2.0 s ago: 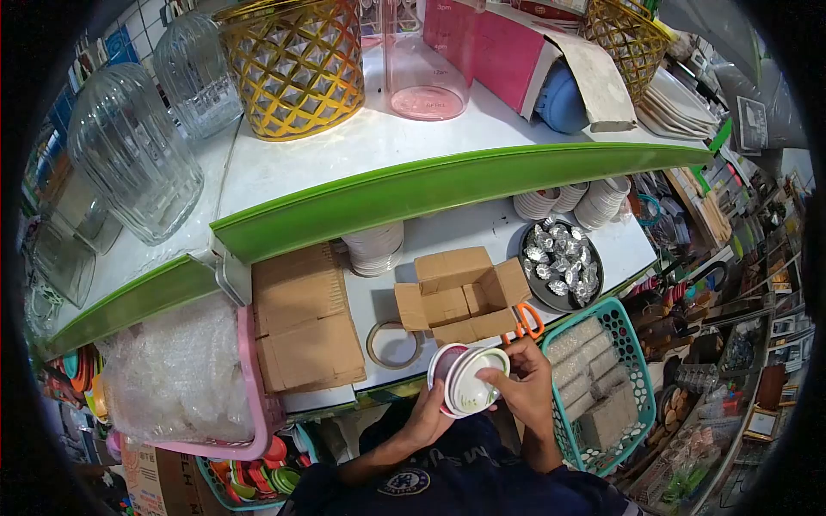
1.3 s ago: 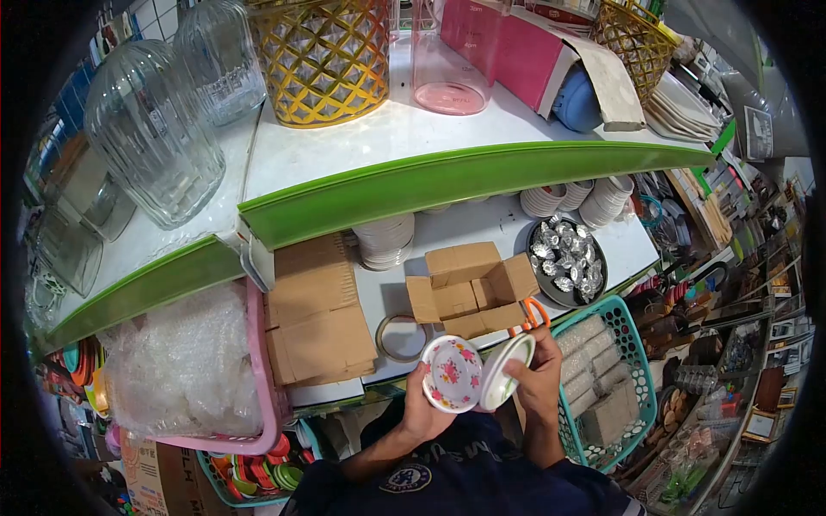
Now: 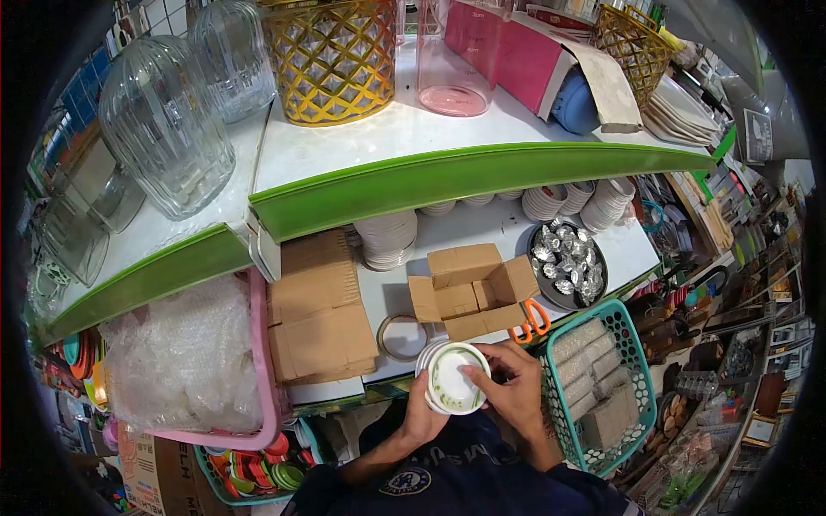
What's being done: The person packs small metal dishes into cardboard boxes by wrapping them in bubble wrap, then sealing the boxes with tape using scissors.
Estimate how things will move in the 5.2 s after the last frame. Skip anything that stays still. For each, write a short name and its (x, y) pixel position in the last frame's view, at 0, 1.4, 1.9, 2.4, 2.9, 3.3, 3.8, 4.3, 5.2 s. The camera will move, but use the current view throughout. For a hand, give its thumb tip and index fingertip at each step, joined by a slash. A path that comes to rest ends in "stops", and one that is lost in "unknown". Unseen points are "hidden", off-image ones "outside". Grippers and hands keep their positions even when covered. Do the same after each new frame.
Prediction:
stack of small white patterned bowls: (454, 378) (465, 371) (455, 373) (482, 389) (521, 381) (536, 363) (544, 352) (550, 340) (550, 343)
fluted metal mold: (564, 286) (564, 286) (564, 286) (564, 286) (564, 286) (564, 286) (566, 278) (567, 319) (554, 333)
left hand: (419, 367)/(452, 348) (426, 357)/(470, 346) (416, 349)/(468, 344) (456, 364)/(499, 371) (502, 354)/(533, 371) (523, 340)/(549, 351) (531, 330)/(555, 341) (537, 317)/(564, 329) (536, 323)/(562, 332)
right hand: (466, 370)/(475, 347) (478, 362)/(482, 341) (482, 357)/(477, 338) (499, 371)/(498, 344) (536, 364)/(534, 345) (571, 311)/(576, 300) (567, 290)/(570, 286) (575, 336)/(576, 325) (587, 300)/(590, 297)

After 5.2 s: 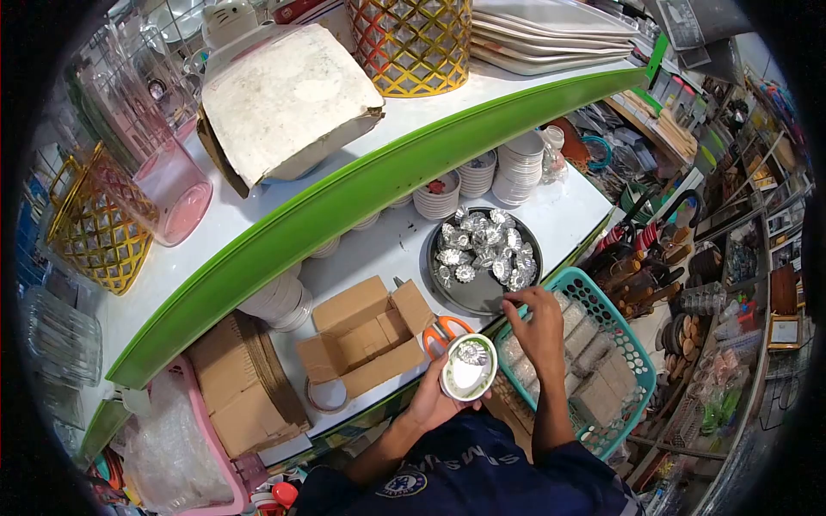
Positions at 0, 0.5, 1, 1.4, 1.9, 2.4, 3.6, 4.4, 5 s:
fluted metal mold: (501, 270) (497, 268) (469, 337) (466, 349) (462, 365) (459, 367) hidden hidden hidden
fluted metal mold: (518, 281) (518, 281) (518, 281) (518, 281) (518, 281) (513, 288) (466, 350) (468, 360) (466, 368)
fluted metal mold: hidden hidden (487, 279) (487, 279) (487, 279) (487, 279) (487, 279) (487, 279) (471, 344)
left hand: (444, 351)/(483, 351) (443, 350)/(481, 351) (441, 344)/(480, 343) (436, 344)/(471, 338) (436, 346)/(473, 341) (433, 348)/(473, 343) (433, 343)/(469, 337) (441, 348)/(477, 341) (439, 348)/(478, 344)
right hand: (507, 305)/(512, 298) (502, 279)/(504, 273) (492, 344)/(491, 336) (485, 376)/(482, 366) (501, 326)/(502, 318) (510, 295)/(516, 292) (472, 384)/(472, 372) (494, 293)/(497, 288) (491, 346)/(490, 338)

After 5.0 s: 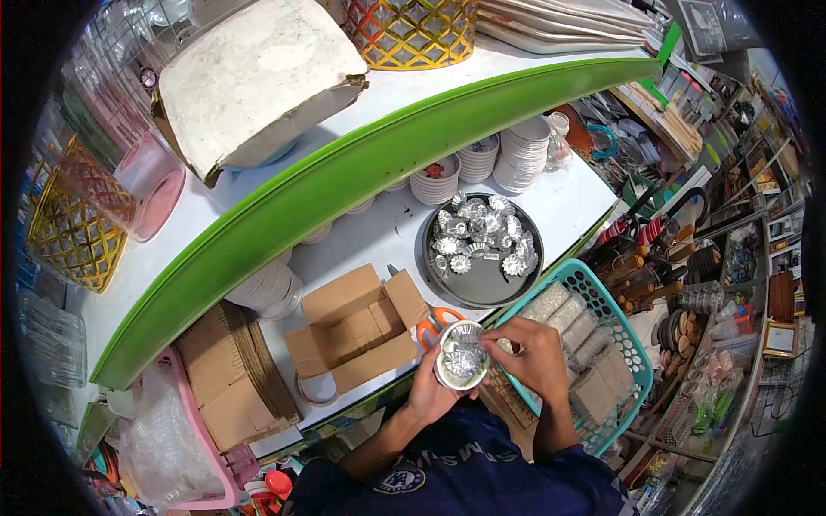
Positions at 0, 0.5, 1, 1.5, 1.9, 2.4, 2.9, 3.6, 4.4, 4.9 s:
stack of small white patterned bowls: (461, 357) (462, 368) (465, 396) (438, 391) (377, 387) (340, 379) (335, 361) (336, 336) (350, 338) (346, 337)
fluted metal mold: (461, 364) (459, 374) (458, 399) (430, 392) (374, 382) (341, 371) (334, 356) (335, 336) (352, 346) (348, 345)
fluted metal mold: (467, 341) (468, 356) (476, 381) (454, 374) (403, 369) (371, 358) (362, 344) (358, 326) (369, 334) (365, 335)
left hand: (433, 342)/(474, 338) (432, 348)/(474, 344) (433, 364)/(481, 375) (407, 398)/(426, 361) (350, 398)/(348, 354) (319, 387)/(312, 348) (314, 367)/(308, 336) (321, 346)/(317, 311) (335, 342)/(339, 321) (340, 346)/(333, 319)
right hand: (488, 343)/(487, 335) (489, 342)/(486, 327) (486, 359)/(469, 349) (474, 352)/(457, 342) (425, 346)/(408, 333) (387, 340)/(372, 322) (384, 328)/(371, 309) (378, 309)/(367, 293) (381, 319)/(370, 301) (378, 318)/(382, 311)

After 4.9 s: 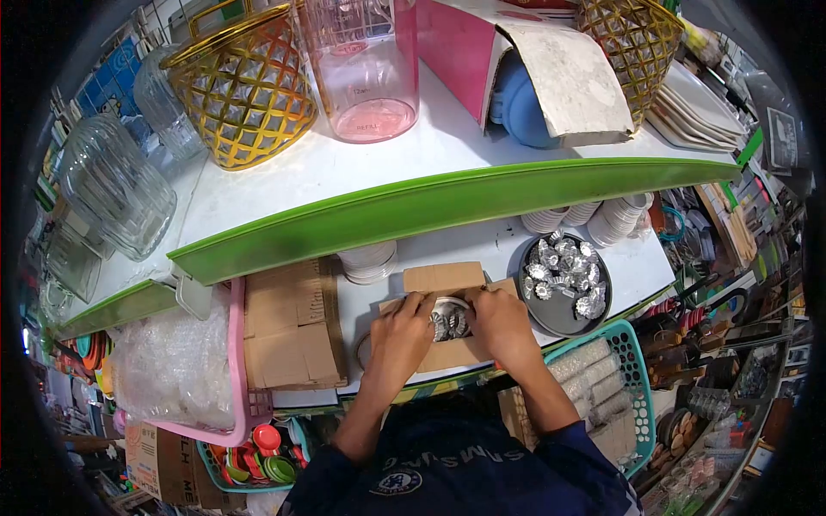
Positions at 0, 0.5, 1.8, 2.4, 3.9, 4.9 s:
left hand: (431, 325)/(433, 298) (408, 340)/(364, 308) (417, 333)/(386, 281) (416, 330)/(414, 312) (418, 328)/(419, 314) (421, 340)/(416, 326)
right hand: (471, 312)/(475, 307) (504, 310)/(526, 275) (484, 328)/(483, 311) (479, 326)/(486, 306) (480, 329)/(491, 310) (467, 337)/(479, 305)

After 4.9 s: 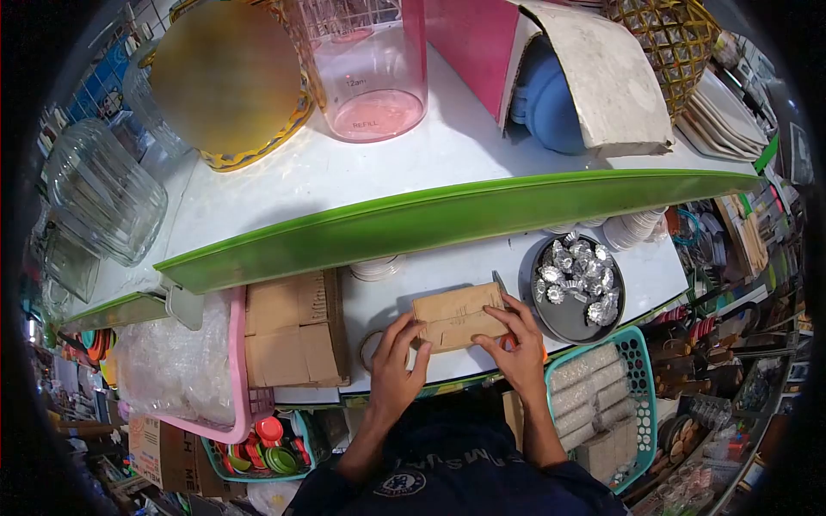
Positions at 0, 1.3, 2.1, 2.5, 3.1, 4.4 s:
roll of clear tape: (370, 351) (438, 383) (410, 397) (404, 407) (390, 413) (383, 415)
orange-handled scissors: (508, 316) (508, 316) (508, 316) (508, 316) (508, 316) (513, 349)
left hand: (427, 344)/(422, 330) (450, 419)/(438, 396) (437, 432)/(429, 407) (421, 436)/(416, 420) (407, 422)/(397, 390) (399, 412)/(400, 410)
right hand: (474, 342)/(488, 309) (444, 419)/(433, 392) (445, 416)/(447, 406) (442, 399)/(448, 394) (409, 417)/(415, 408) (512, 354)/(528, 332)

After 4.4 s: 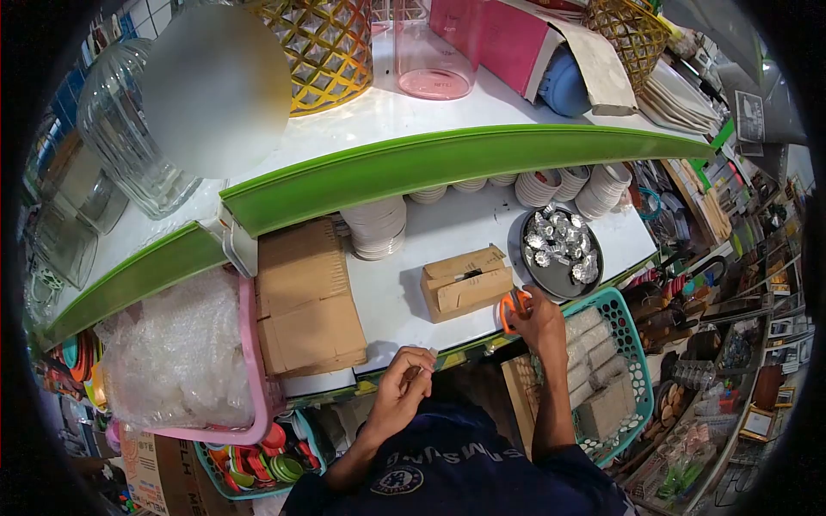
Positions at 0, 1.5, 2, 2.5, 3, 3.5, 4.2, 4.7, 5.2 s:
roll of clear tape: (416, 377) (403, 361) (410, 362) (407, 345) (391, 320) stops
orange-handled scissors: (516, 306) (479, 368) (482, 368) (517, 338) (534, 318) (519, 302) (551, 244) stops
strip of clear tape: hidden hidden hidden hidden hidden hidden (481, 339) (506, 315) (505, 300)
left hand: (430, 372)/(431, 369) (409, 349)/(412, 349) (420, 351)/(422, 348) (431, 355)/(405, 322) (448, 365)/(416, 312) (448, 363)/(414, 310) (481, 359)/(441, 301) (455, 320)/(442, 285) (439, 297)/(437, 282)
right hand: (515, 311)/(526, 290) (496, 386)/(480, 349) (498, 384)/(489, 351) (525, 357)/(522, 320) (536, 339)/(546, 310) (519, 311)/(525, 289) (493, 345)/(490, 331) (510, 313)/(512, 305) (511, 300)/(512, 295)

